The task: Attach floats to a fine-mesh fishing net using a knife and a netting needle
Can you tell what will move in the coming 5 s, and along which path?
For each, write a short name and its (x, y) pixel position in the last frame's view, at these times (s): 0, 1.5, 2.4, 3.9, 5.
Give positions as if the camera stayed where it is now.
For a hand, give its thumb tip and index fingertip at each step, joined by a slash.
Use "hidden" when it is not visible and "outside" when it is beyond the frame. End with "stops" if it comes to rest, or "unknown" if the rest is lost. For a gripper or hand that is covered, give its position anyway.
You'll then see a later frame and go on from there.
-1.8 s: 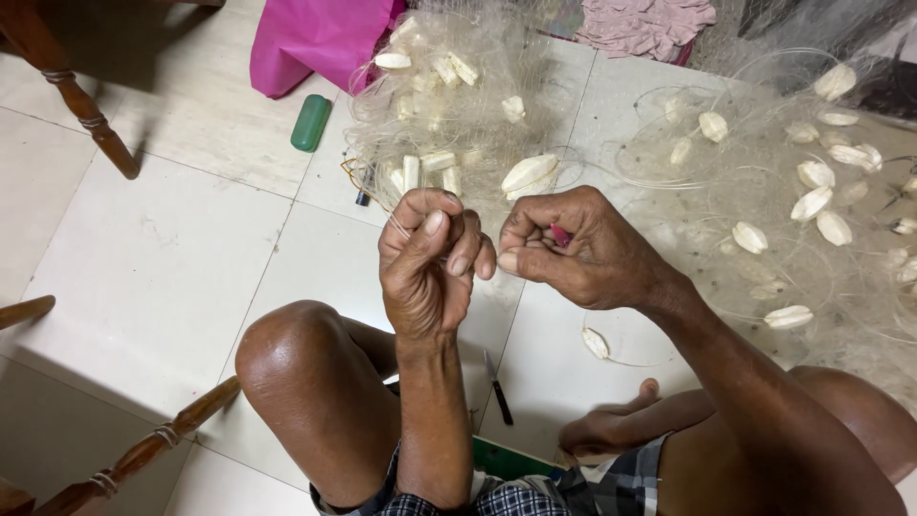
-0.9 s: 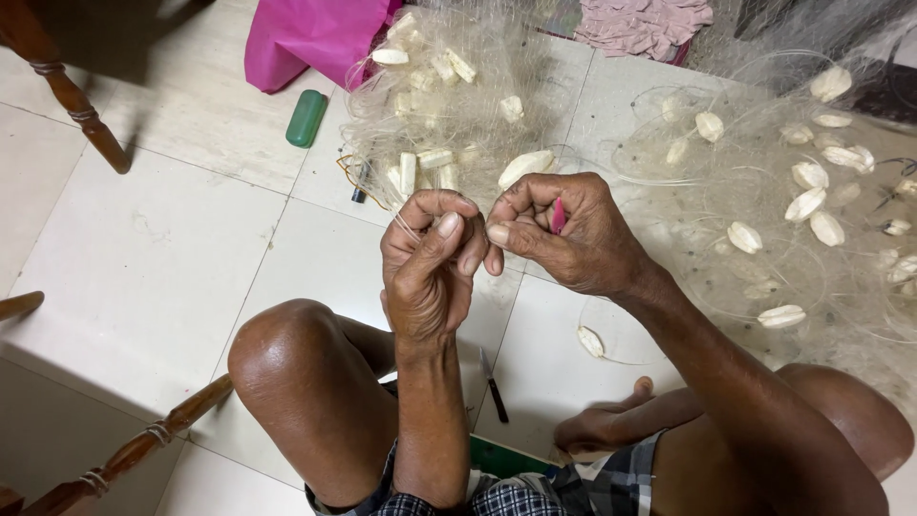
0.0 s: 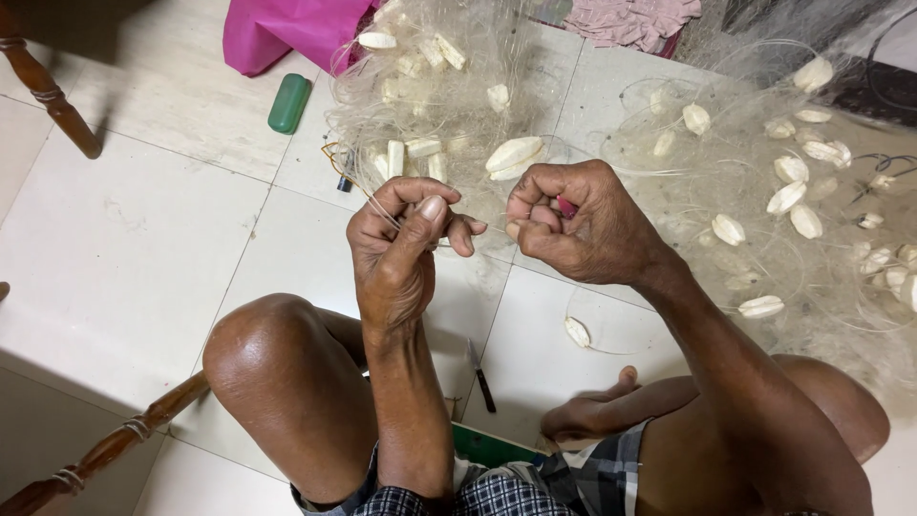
pink netting needle: (566, 208) (597, 193) (628, 219) (791, 123) (698, 133)
fine-mesh fishing net with white floats: (437, 115) (439, 126) (432, 129) (428, 131) (435, 125)
left hand: (433, 204)/(448, 198) (500, 221)/(504, 204) (500, 218)/(506, 213) (500, 219)/(508, 214) (506, 227)/(511, 214)
right hand: (526, 232)/(521, 228) (546, 183)/(555, 194) (578, 253)/(575, 231) (676, 100)/(705, 124) (619, 63)/(654, 114)

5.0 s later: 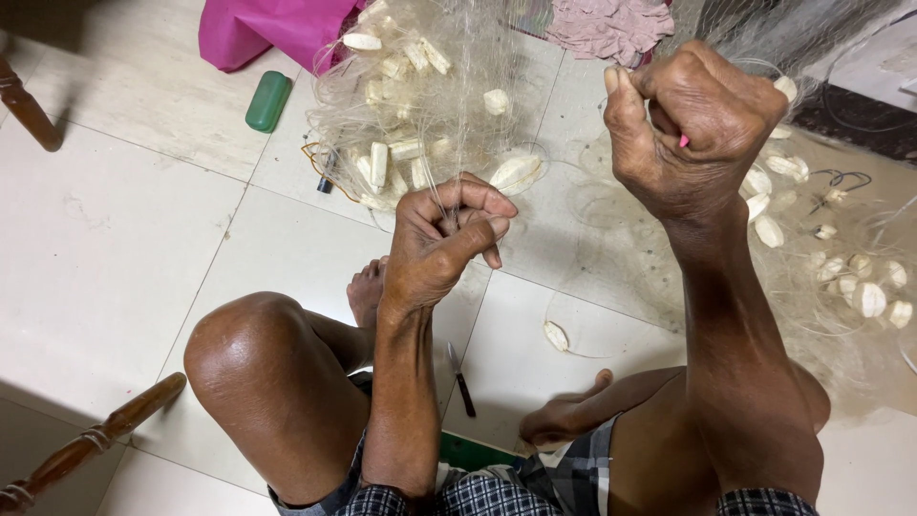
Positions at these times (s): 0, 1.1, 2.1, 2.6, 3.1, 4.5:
pink netting needle: (683, 140) (679, 151) (723, 143) (701, 145) (663, 79) (574, 140)
fine-mesh fishing net with white floats: (433, 122) (426, 125) (402, 122) (381, 122) (363, 130) (366, 125)
left hand: (499, 225)/(505, 213) (495, 221)/(496, 216) (437, 193)/(454, 189) (378, 197)/(400, 193) (327, 202)/(356, 212) (378, 206)/(404, 218)
right hand: (612, 71)/(644, 121) (609, 88)/(631, 129) (628, 101)/(661, 139) (609, 116)/(640, 144) (650, 96)/(613, 79) (507, 178)/(486, 190)

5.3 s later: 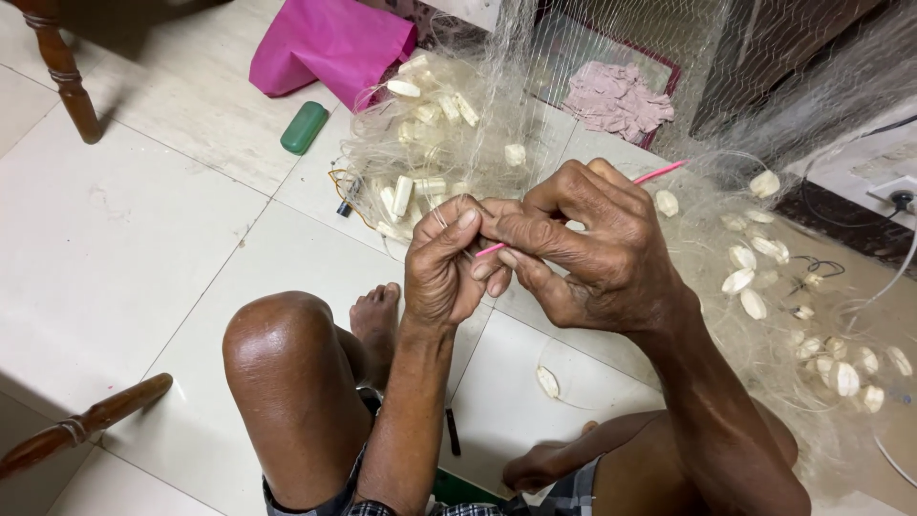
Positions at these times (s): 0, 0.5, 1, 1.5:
pink netting needle: (580, 209) (493, 375) (686, 309) (786, 383)
left hand: (468, 216)/(479, 231) (450, 201)/(467, 204) (431, 203)/(451, 205) (436, 192)/(456, 199)
right hand: (508, 250)/(493, 223) (450, 387)/(466, 413) (636, 316)/(624, 314) (864, 409)/(891, 414)

